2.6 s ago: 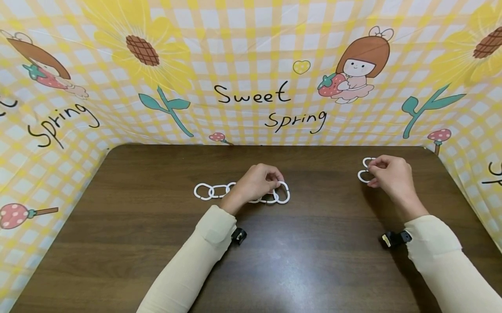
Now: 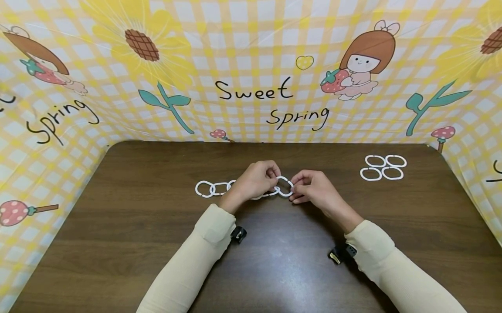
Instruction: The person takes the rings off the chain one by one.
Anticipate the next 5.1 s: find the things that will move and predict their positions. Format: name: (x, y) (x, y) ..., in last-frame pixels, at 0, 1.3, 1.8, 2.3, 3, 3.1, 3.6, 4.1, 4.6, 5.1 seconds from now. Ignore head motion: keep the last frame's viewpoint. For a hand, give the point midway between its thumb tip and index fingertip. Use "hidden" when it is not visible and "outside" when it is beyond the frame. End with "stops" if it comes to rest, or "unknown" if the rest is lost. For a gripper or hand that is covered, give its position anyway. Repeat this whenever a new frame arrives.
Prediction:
left hand: (268, 179) (260, 186) (260, 191) (259, 190) (260, 185) stops

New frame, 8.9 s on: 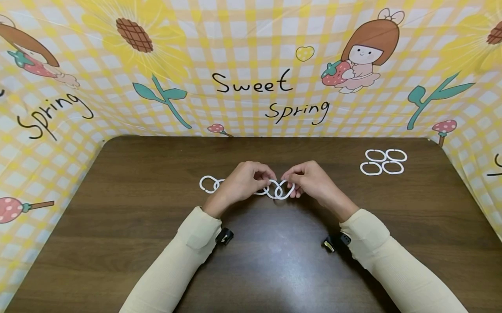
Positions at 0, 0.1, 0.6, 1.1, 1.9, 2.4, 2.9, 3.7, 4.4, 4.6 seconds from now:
white plastic ring: (285, 190) (285, 190) (289, 187) (300, 182) (335, 179) (364, 178) (392, 178) (398, 181) stops
right hand: (275, 179) (276, 178) (281, 176) (295, 173) (331, 170) (360, 170) (386, 171) (392, 175) stops

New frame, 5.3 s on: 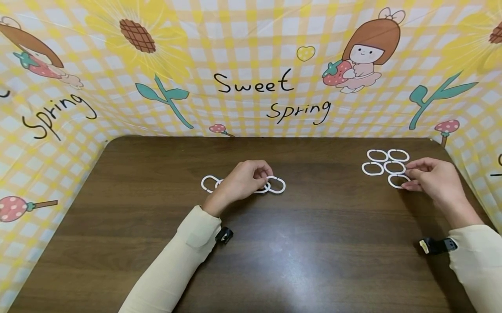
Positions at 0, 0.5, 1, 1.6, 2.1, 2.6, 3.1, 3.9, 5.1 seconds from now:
right hand: (393, 169) (365, 163) (324, 167) (296, 173) (279, 176) (274, 177) stops

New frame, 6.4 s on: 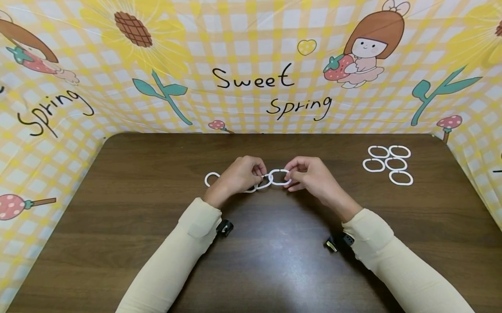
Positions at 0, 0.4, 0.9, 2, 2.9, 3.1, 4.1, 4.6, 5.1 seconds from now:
right hand: (277, 173) (278, 173) (278, 174) (272, 174) (266, 174) (265, 174) (266, 174) (272, 172) (279, 172)

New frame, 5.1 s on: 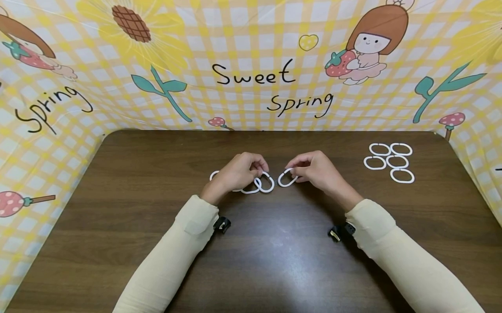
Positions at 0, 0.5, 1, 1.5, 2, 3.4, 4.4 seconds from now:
white plastic ring: (288, 177) (303, 174) (327, 173) (352, 174) (368, 176) hidden (380, 181)
right hand: (280, 170) (297, 167) (323, 164) (346, 167) (361, 170) (336, 166) (283, 173)

